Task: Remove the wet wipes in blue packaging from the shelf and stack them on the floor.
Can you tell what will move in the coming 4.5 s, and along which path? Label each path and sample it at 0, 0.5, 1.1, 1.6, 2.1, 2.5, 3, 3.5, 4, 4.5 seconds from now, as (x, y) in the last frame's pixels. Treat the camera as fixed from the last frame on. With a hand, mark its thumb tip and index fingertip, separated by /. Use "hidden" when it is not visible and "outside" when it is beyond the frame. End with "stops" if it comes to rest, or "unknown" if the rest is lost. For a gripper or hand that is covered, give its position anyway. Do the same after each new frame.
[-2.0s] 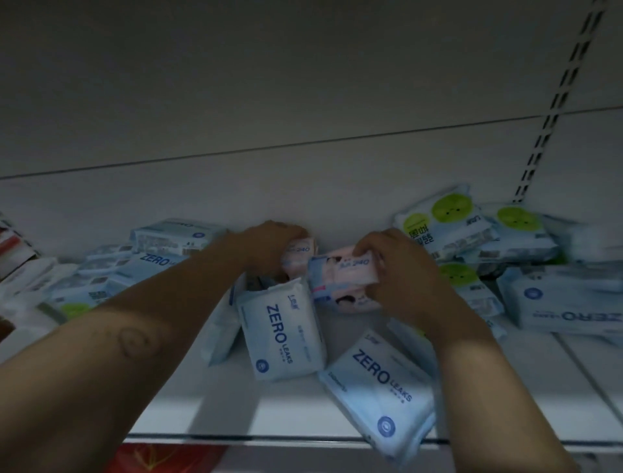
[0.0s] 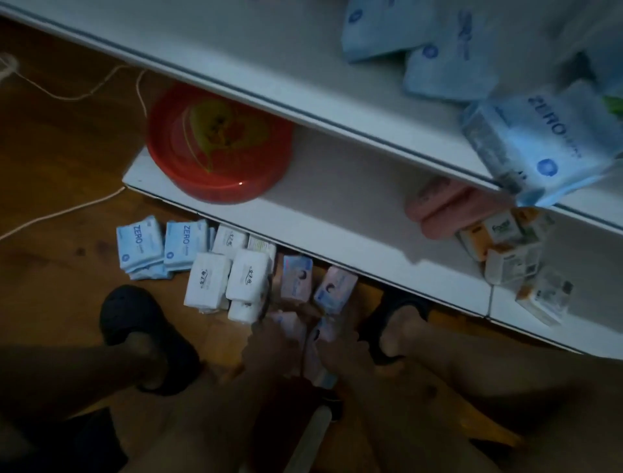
pink wipes pack: (321, 351) (319, 353) (320, 323) stops
blue ZERO wipes pack: (545, 141) (545, 141) (545, 141) (545, 141) (545, 141) (569, 152) (482, 177) (170, 213) (102, 252) (138, 243)
blue wipes pack with green circles: outside outside outside outside outside outside outside (345, 152) (160, 242) (174, 242)
left hand: (299, 340)/(271, 324) (293, 339)/(273, 328) (294, 340)/(281, 327) (334, 266)/(331, 221) (500, 174)/(492, 98) (595, 193)/(588, 111) (469, 237)/(487, 146) (174, 262)/(153, 172) (111, 287)/(75, 240) (124, 260)/(137, 229)
right hand: (324, 335)/(340, 325) (315, 361)/(316, 360) (316, 329)/(311, 331) (353, 270)/(367, 228) (574, 159)/(599, 113) outside outside (335, 195)/(372, 157) (147, 267)/(170, 244) (180, 264)/(182, 245)

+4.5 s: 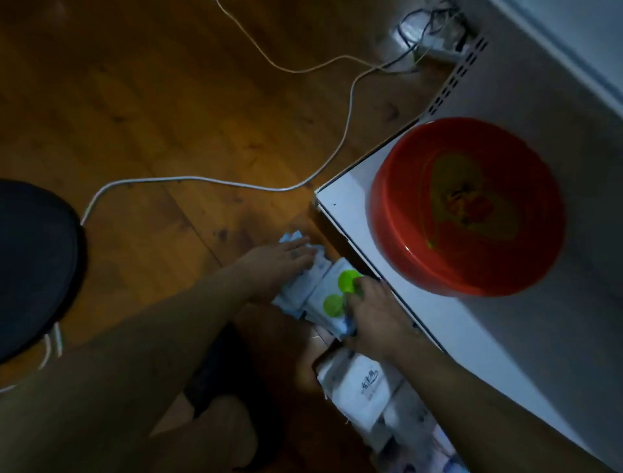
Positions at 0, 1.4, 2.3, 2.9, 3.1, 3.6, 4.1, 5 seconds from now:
blue ZERO wipes pack: (300, 273) hidden hidden (305, 260) stops
blue ZERO wipes pack: outside outside outside (253, 330) (216, 330) (255, 327) (260, 321) (272, 309)
blue ZERO wipes pack: hidden hidden outside (330, 412) (267, 375) (300, 338) (304, 340) (292, 339)

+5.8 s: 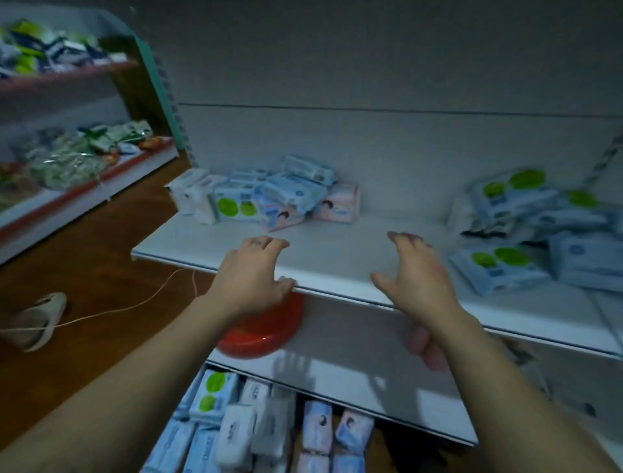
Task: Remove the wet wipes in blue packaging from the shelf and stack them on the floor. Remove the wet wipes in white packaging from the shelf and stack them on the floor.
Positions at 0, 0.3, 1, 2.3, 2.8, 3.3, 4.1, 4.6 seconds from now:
pink wipes pack: (280, 215) (280, 215) (280, 215) (261, 282) (261, 422) (315, 435) (312, 446) (312, 446)
pink wipes pack: (337, 203) (337, 203) (337, 203) (321, 304) (334, 423) (350, 447) (349, 439) (349, 439)
left hand: (295, 277)/(288, 236) (334, 255)/(322, 219) (284, 220)/(261, 199) (271, 305)/(245, 269) (266, 446)/(239, 410) (328, 450)/(298, 431) (332, 388)/(320, 357) (365, 279)/(351, 242)
right hand: (373, 272)/(390, 231) (414, 257)/(431, 225) (343, 232)/(354, 202) (307, 301)/(331, 278) (317, 419)/(350, 407) (332, 442)/(373, 439) (339, 383)/(365, 348) (413, 286)/(431, 251)

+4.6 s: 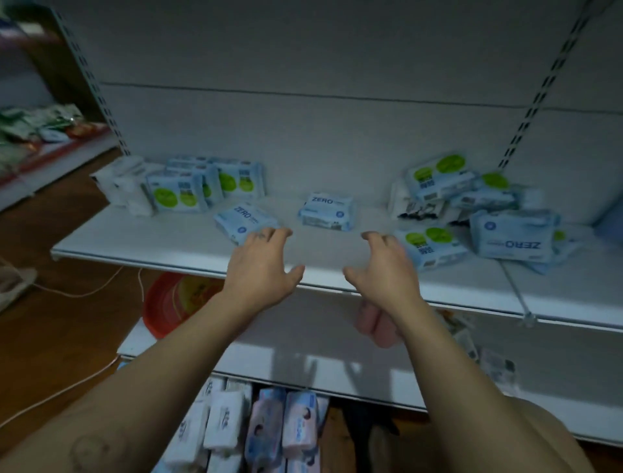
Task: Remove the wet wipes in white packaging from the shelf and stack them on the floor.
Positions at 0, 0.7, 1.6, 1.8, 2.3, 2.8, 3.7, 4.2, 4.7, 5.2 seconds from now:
blue ZERO wipes pack: (245, 221) (260, 226) (105, 368) (69, 444) outside (102, 446) (108, 448) stops
blue wipes pack with green circles: (431, 246) (346, 263) (220, 304) (170, 355) outside (149, 447) stops
blue ZERO wipes pack: (327, 211) (327, 211) (327, 211) (327, 211) (327, 211) (327, 211) (327, 211) (327, 211) (327, 211) (255, 230)
left hand: (302, 262)/(288, 226) (286, 246)/(269, 235) (120, 394)/(82, 367) (79, 467)/(37, 439) outside (112, 467)/(99, 447) (83, 399)/(75, 362) (221, 282)/(210, 242) (235, 242)/(221, 212) (183, 212)/(174, 162)
right hand: (347, 266)/(365, 232) (335, 264)/(344, 256) (210, 332)/(223, 284) (151, 394)/(172, 341) outside/(137, 465) outside/(142, 452) (104, 381)/(125, 319) (282, 272)/(304, 225) (310, 234)/(327, 200) (254, 248)/(254, 217)

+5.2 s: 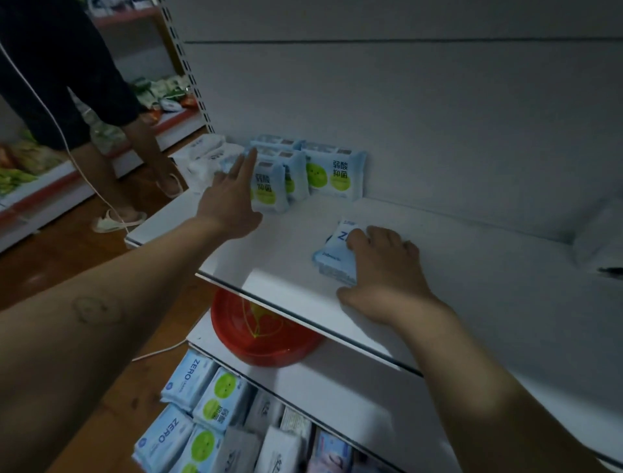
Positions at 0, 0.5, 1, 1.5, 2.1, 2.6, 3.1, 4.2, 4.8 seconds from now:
blue ZERO wipes pack: (343, 252) (333, 269) (333, 322) (224, 379) outside (181, 457) (187, 451) hidden hidden
blue wipes pack with green circles: (265, 186) (290, 252) (280, 279) (151, 418) (125, 470) (161, 432) (160, 435) hidden hidden
left hand: (256, 213)/(251, 148) (272, 287)/(270, 258) (293, 321)/(265, 265) outside/(136, 398) outside/(125, 447) outside/(163, 433) (153, 459)/(166, 428) (376, 360)/(374, 292) outside
right hand: (339, 285)/(345, 238) (329, 298)/(341, 239) (319, 355)/(353, 295) (208, 427)/(240, 350) outside outside/(177, 458) outside/(183, 442) (506, 372)/(567, 298) outside

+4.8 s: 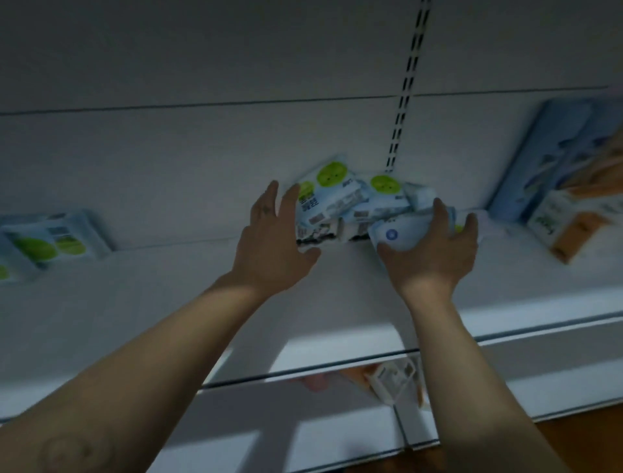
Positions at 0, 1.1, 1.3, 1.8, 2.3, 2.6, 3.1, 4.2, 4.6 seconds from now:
blue wipes pack with green circles: (324, 190) (101, 299) outside outside outside outside outside outside hidden
blue ZERO wipes pack: (404, 234) (153, 360) outside outside outside outside outside stops
blue wipes pack with green circles: (56, 239) (56, 239) (56, 239) (56, 239) (56, 239) (56, 239) (56, 239) (1, 257) outside
left hand: (320, 246)/(295, 181) (95, 364)/(32, 294) outside outside outside outside outside outside outside
right hand: (381, 237)/(438, 200) (162, 334)/(195, 331) outside/(38, 440) outside outside outside outside outside/(22, 253) outside

